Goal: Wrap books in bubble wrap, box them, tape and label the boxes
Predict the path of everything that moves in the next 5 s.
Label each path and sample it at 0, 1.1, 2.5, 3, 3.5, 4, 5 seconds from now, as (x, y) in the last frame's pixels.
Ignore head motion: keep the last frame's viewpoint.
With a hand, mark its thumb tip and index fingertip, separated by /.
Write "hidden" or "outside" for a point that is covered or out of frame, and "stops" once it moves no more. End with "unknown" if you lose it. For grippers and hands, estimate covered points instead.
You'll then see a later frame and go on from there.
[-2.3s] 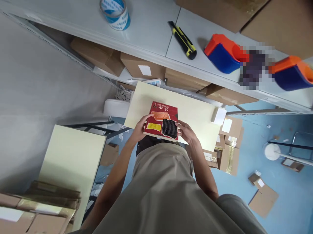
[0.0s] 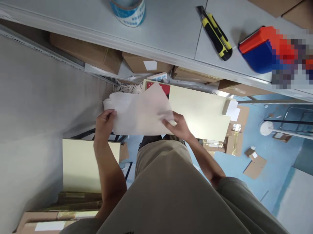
red book: (161, 89) (161, 89) (161, 89) (161, 89) (161, 89) (161, 89) (160, 96)
translucent white wrapping sheet: (143, 114) (180, 111) (175, 113) (184, 118) stops
left hand: (116, 113)/(116, 113) (179, 121)/(175, 113) (137, 108)/(135, 107) (160, 110)/(157, 104) (172, 116)/(167, 106) (163, 103)/(161, 96) (158, 87)/(155, 86)
right hand: (163, 120)/(160, 121) (210, 120)/(209, 121) (222, 121)/(218, 123) (221, 126)/(218, 127) (224, 125)/(224, 123) (198, 102)/(193, 99) (165, 125)/(162, 120)

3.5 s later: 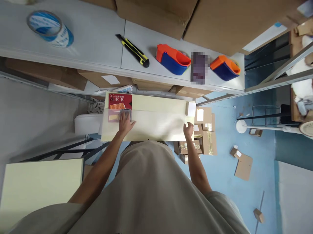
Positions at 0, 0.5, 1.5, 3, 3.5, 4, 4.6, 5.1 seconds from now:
red book: (120, 106) (120, 106) (119, 104) (169, 121) stops
left hand: (135, 122)/(130, 113) (121, 110)/(120, 105) (113, 96)/(112, 96) (166, 119)/(162, 117) (165, 118)/(162, 117) (168, 119)/(162, 116) (174, 119)/(160, 116) (171, 121)/(169, 118)
right hand: (185, 124)/(186, 123) (142, 104)/(140, 102) (129, 132)/(127, 128) (177, 123)/(177, 124) (182, 121)/(182, 122) (179, 123)/(177, 123) (177, 121)/(177, 122) (174, 121)/(177, 123)

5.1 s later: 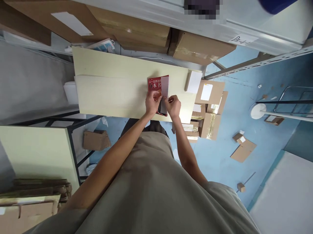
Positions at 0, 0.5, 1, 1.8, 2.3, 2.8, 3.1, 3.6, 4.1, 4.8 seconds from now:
red book: (158, 93) (142, 90) (142, 95) (137, 96) (117, 92) (104, 88) (81, 79) (152, 94) stops
translucent white wrapping sheet: (122, 95) (139, 87) (139, 91) (130, 93) (113, 89) (102, 85) (80, 76) (152, 92) (150, 92) (151, 95)
left hand: (161, 96)/(159, 93) (136, 94)/(134, 97) (126, 91)/(126, 91) (121, 96)/(122, 90) (91, 87)/(94, 90) (86, 83)/(89, 90) (61, 78)/(72, 85) (143, 97)/(141, 93) (147, 101)/(143, 97) (63, 52)/(82, 38)
right hand: (164, 96)/(169, 101) (130, 109)/(133, 100) (143, 105)/(148, 100) (124, 98)/(133, 100) (119, 94)/(123, 95) (96, 92)/(99, 85) (76, 89)/(77, 74) (158, 100)/(160, 97) (154, 100)/(159, 93) outside

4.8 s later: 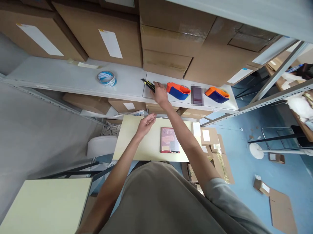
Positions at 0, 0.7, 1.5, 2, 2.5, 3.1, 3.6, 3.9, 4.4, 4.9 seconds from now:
yellow and black utility knife: (150, 85) (169, 137) (162, 134) (161, 135) (161, 142) (162, 162) (161, 119) (152, 87) stops
left hand: (157, 120)/(156, 115) (159, 146)/(160, 138) (156, 140)/(158, 131) (157, 140)/(158, 131) (158, 141)/(158, 131) (158, 140)/(159, 132) (156, 127)/(158, 120) (149, 109)/(149, 100) (159, 139)/(160, 136) (165, 148)/(164, 141)
right hand: (152, 91)/(153, 84) (168, 141)/(171, 134) (162, 136)/(163, 131) (162, 137)/(163, 131) (162, 146)/(162, 139) (162, 165)/(163, 158) (160, 126)/(164, 120) (153, 93)/(155, 88) (163, 112)/(162, 109) (176, 140)/(179, 138)

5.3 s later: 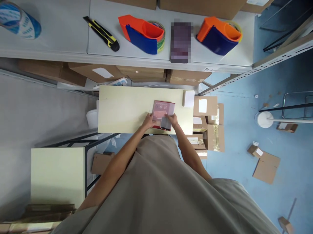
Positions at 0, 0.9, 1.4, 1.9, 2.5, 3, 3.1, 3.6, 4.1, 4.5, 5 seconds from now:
red book: (163, 115) (151, 110) (118, 114) (111, 105) (111, 102) stops
translucent white wrapping sheet: (163, 114) (151, 109) (117, 112) (110, 104) (110, 101) (110, 98) stops
left hand: (155, 123)/(155, 115) (137, 112)/(137, 104) (103, 118)/(103, 107) (95, 107)/(93, 95) (95, 110)/(96, 103) (71, 164)/(73, 158) (65, 183)/(68, 178) outside outside outside outside
right hand: (165, 114)/(168, 114) (155, 110)/(157, 109) (114, 110)/(120, 108) (107, 101)/(112, 100) (102, 106)/(112, 100) (82, 145)/(87, 140) (71, 163)/(76, 156) outside outside outside outside

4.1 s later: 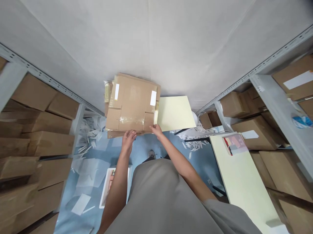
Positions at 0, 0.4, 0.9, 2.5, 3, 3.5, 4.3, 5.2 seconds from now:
brown cardboard box with white labels: (132, 104) (131, 106) (126, 103) (265, 191) (278, 190) (280, 192) (299, 207) (290, 202)
left hand: (135, 132)/(131, 130) (135, 129)/(133, 130) (130, 122)/(129, 123) (268, 153)/(260, 143) (295, 166)/(281, 160) (291, 170)/(284, 162) (303, 182)/(300, 177) (296, 203)/(291, 198)
right hand: (148, 126)/(151, 126) (146, 124)/(149, 126) (151, 120)/(153, 121) outside outside outside outside outside

